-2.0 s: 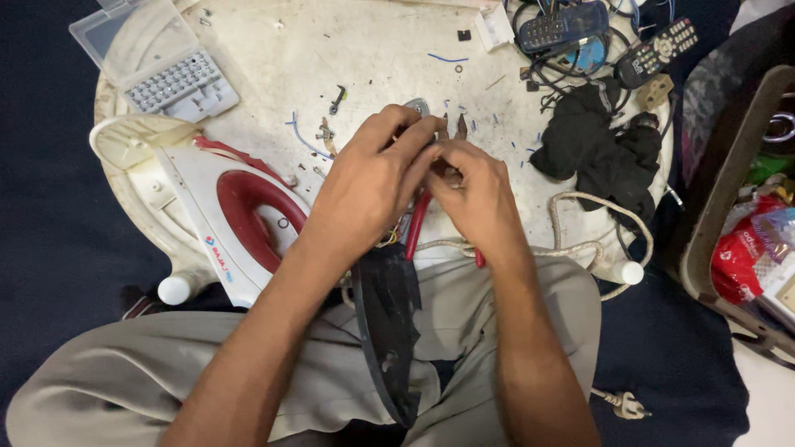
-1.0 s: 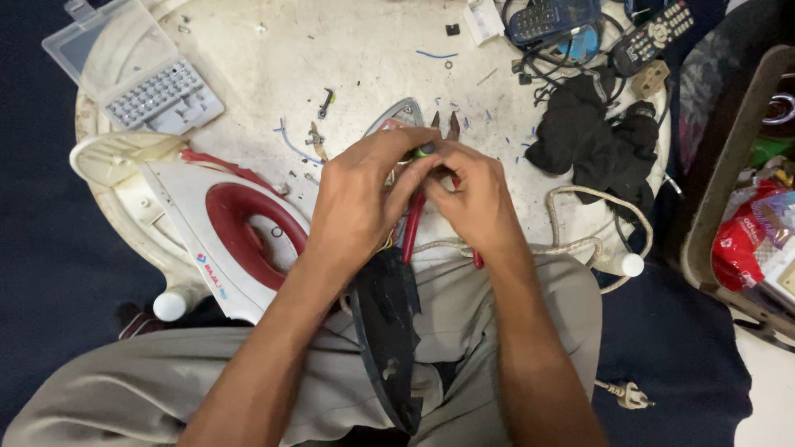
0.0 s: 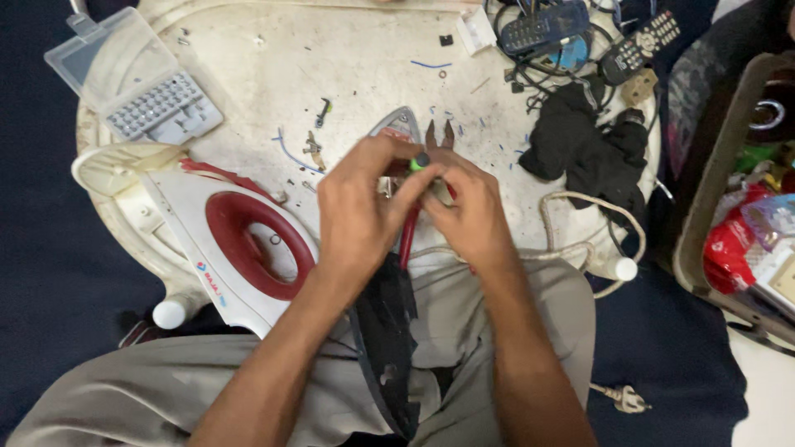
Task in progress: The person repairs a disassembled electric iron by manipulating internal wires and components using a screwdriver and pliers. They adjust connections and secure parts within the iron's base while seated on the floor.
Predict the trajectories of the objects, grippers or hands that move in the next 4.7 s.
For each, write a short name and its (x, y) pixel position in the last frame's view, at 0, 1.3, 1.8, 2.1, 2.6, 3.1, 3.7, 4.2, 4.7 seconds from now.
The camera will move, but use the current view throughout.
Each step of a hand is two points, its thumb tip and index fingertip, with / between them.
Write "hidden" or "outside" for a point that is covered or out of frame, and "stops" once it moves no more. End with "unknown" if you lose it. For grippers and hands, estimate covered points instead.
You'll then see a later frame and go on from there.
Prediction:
left hand: (432, 170)/(411, 153) (427, 172)/(417, 152) (424, 165)/(407, 152) (428, 177)/(412, 157) (434, 172)/(414, 160) (431, 183)/(432, 150) (428, 184)/(411, 164) (431, 167)/(405, 151) (434, 163)/(395, 147)
right hand: (421, 188)/(427, 159) (417, 176)/(423, 164) (416, 189)/(420, 163) (426, 186)/(426, 163) (417, 184)/(423, 165) (418, 182)/(430, 164) (414, 192)/(418, 169) (411, 183)/(412, 161) (410, 184)/(410, 160)

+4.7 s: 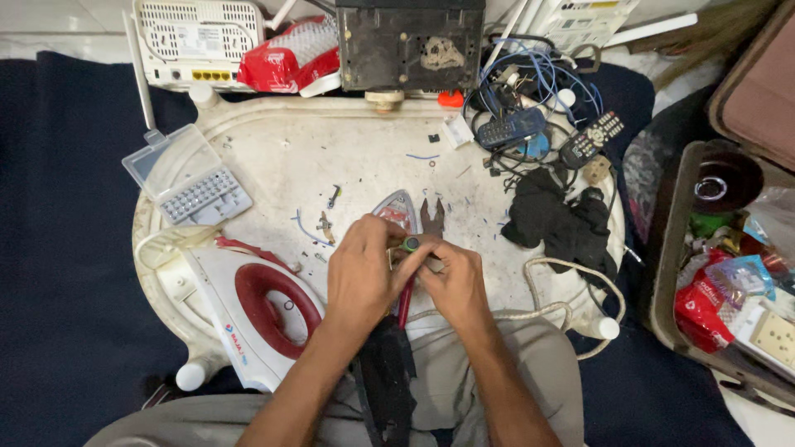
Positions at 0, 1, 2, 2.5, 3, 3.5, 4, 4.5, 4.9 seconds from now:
small green screwdriver with black cap: (411, 245) (409, 235) (414, 243) (416, 246) (414, 236) (415, 233) stops
left hand: (428, 246)/(396, 235) (425, 235)/(400, 232) (430, 245)/(408, 241) (430, 255)/(424, 233) (427, 240)/(405, 235) (428, 241)/(412, 226) (430, 235)/(411, 212) (432, 235)/(418, 217) (430, 234)/(413, 225)
right hand: (414, 261)/(413, 242) (415, 250)/(419, 235) (417, 252)/(417, 234) (420, 255)/(427, 240) (421, 245)/(419, 225) (419, 244)/(423, 227) (423, 241)/(425, 225) (418, 240)/(428, 225) (419, 246)/(420, 224)

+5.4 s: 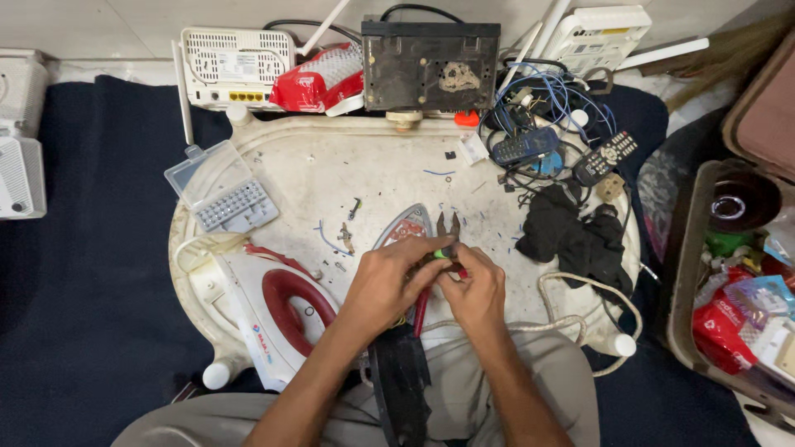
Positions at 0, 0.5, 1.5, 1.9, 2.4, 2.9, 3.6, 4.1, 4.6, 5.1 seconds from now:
small green screwdriver with black cap: (443, 253) (432, 254) (426, 252) (425, 252) (428, 253) (429, 260) (416, 258) (414, 259) (426, 260) (423, 264)
red-handled pliers: (442, 271) (442, 271) (451, 271) (478, 275) (468, 350) (455, 336) (434, 328) (423, 327) (470, 315) (455, 325)
left hand: (445, 264)/(446, 238) (442, 260)/(432, 244) (443, 261)/(427, 241) (443, 258)/(429, 238) (443, 258)/(426, 245) (444, 263)/(424, 255) (438, 258)/(424, 248) (436, 260)/(427, 246) (443, 262)/(436, 247) (443, 268)/(437, 252)
right hand: (441, 269)/(451, 253) (434, 273)/(435, 253) (455, 272)/(468, 275) (474, 273)/(461, 266) (479, 345)/(458, 340) (470, 316)/(431, 327) (442, 314)/(415, 320) (430, 315)/(406, 318) (477, 303)/(445, 321) (447, 314)/(432, 322)

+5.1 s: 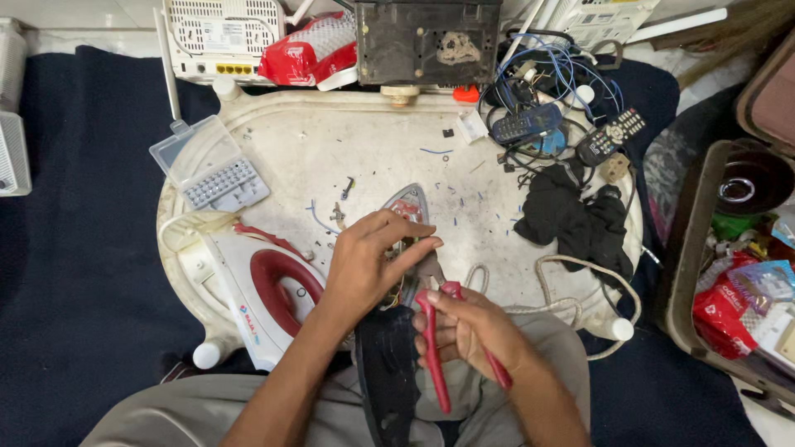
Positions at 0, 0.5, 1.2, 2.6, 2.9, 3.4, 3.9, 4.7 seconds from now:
red-handled pliers: (443, 307) (421, 317) (456, 305) (418, 316) (441, 312) (447, 311) (413, 315) (445, 312)
right hand: (438, 294)/(423, 302) (422, 302)/(412, 309) (462, 289)/(436, 305) (423, 301)/(401, 304) (441, 302)/(423, 311) (444, 297)/(431, 309) (416, 297)/(399, 308) (444, 298)/(431, 307)

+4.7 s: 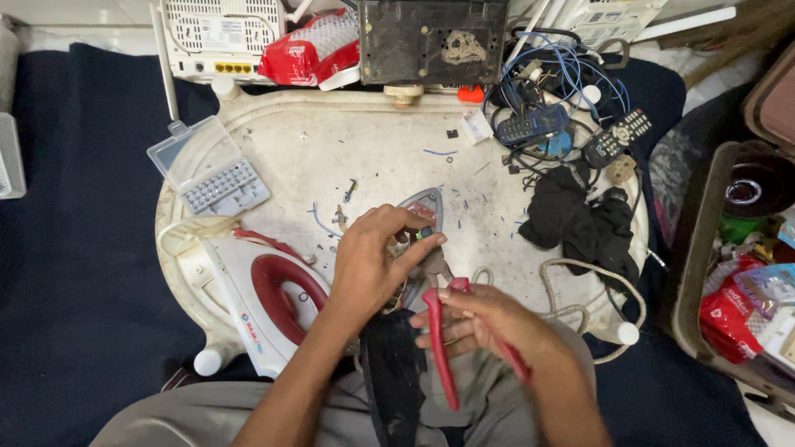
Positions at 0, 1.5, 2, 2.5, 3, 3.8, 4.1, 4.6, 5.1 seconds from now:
red-handled pliers: (451, 307) (434, 310) (472, 294) (433, 311) (410, 313) (487, 290) (472, 302) stops
right hand: (450, 293)/(437, 302) (437, 294)/(413, 301) (464, 279)/(453, 301) (432, 289)/(415, 307) (414, 287)/(397, 301) (472, 274)/(458, 303) (458, 285)/(451, 309) (456, 289)/(434, 307) (461, 290)/(436, 316)

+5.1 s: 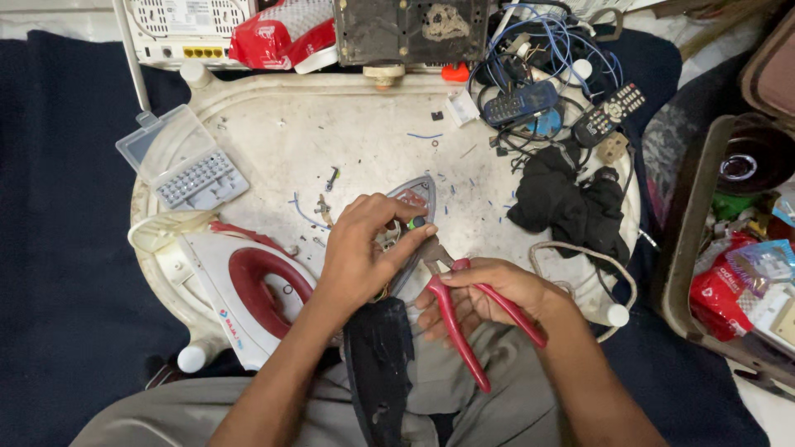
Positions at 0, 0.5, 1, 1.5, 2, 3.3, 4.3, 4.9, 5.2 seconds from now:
red-handled pliers: (458, 289) (435, 303) (402, 306) (425, 306) (461, 291) (427, 301) (412, 309) (455, 293) (468, 281)
left hand: (429, 234)/(415, 219) (428, 238)/(420, 220) (430, 238)/(433, 209) (431, 233)/(412, 217) (429, 235)/(419, 217) (431, 231)/(410, 217) (434, 244)/(427, 224) (431, 240)/(416, 222) (432, 240)/(423, 218)
right hand: (449, 277)/(425, 304) (417, 281)/(412, 307) (402, 282)/(378, 294) (417, 284)/(391, 297) (439, 280)/(434, 307) (426, 281)/(393, 292) (396, 291)/(393, 301) (444, 280)/(415, 306) (443, 274)/(445, 298)

